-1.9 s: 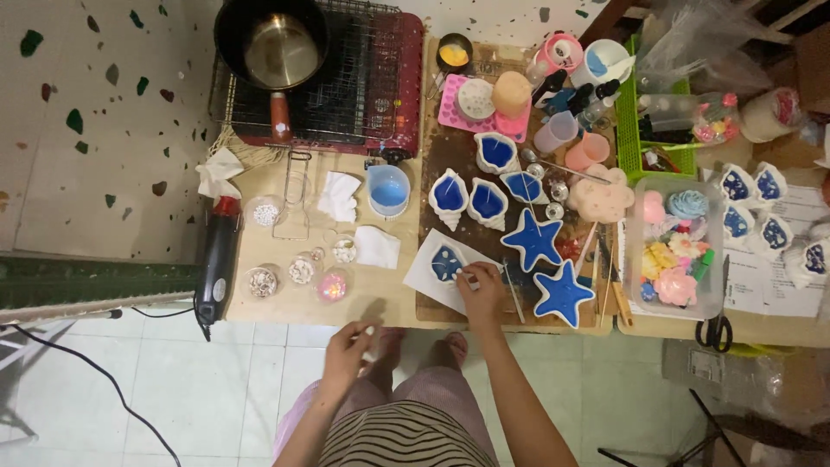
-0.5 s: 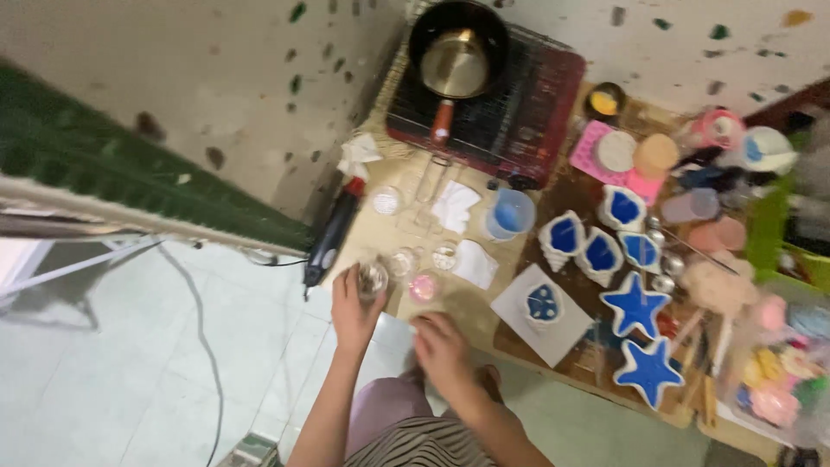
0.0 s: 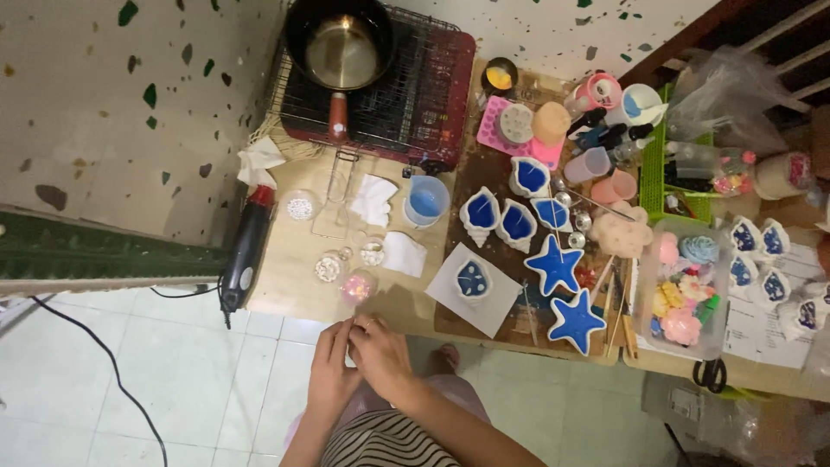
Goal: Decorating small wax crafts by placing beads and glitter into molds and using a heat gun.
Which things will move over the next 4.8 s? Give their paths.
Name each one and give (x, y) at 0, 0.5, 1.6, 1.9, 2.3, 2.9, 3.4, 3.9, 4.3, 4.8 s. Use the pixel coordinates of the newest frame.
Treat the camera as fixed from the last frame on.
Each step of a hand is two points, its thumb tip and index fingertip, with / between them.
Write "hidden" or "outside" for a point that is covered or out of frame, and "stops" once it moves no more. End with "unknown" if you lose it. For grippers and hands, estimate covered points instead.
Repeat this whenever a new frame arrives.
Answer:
small clear jar of tiny seashells: (350, 353) (378, 344) (282, 283) (285, 275) stops
left hand: (360, 358)/(348, 318) (389, 367)/(367, 319) (300, 293)/(255, 275) (315, 318)/(289, 300) (356, 324)/(342, 294) (348, 322)/(338, 296) (322, 357)/(315, 336) (317, 365)/(310, 345) stops
right hand: (354, 346)/(351, 335) (391, 344)/(391, 330) (447, 299)/(451, 293) (373, 304)/(371, 294) (354, 294)/(363, 287) (393, 300)/(394, 292) (476, 293)/(477, 285) (481, 275)/(482, 269) (483, 276)/(484, 270) (479, 284)/(480, 276)

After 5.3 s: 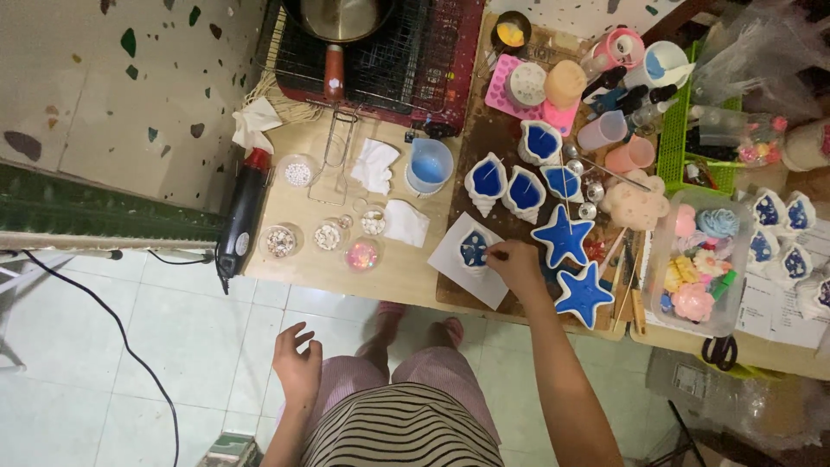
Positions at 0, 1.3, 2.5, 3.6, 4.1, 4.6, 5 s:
right hand: (486, 258)/(488, 251) (486, 245)/(487, 236) (488, 245)/(489, 237) (476, 252)/(478, 249) (492, 261)/(488, 251) (491, 249)/(483, 238) (479, 240)/(478, 225)

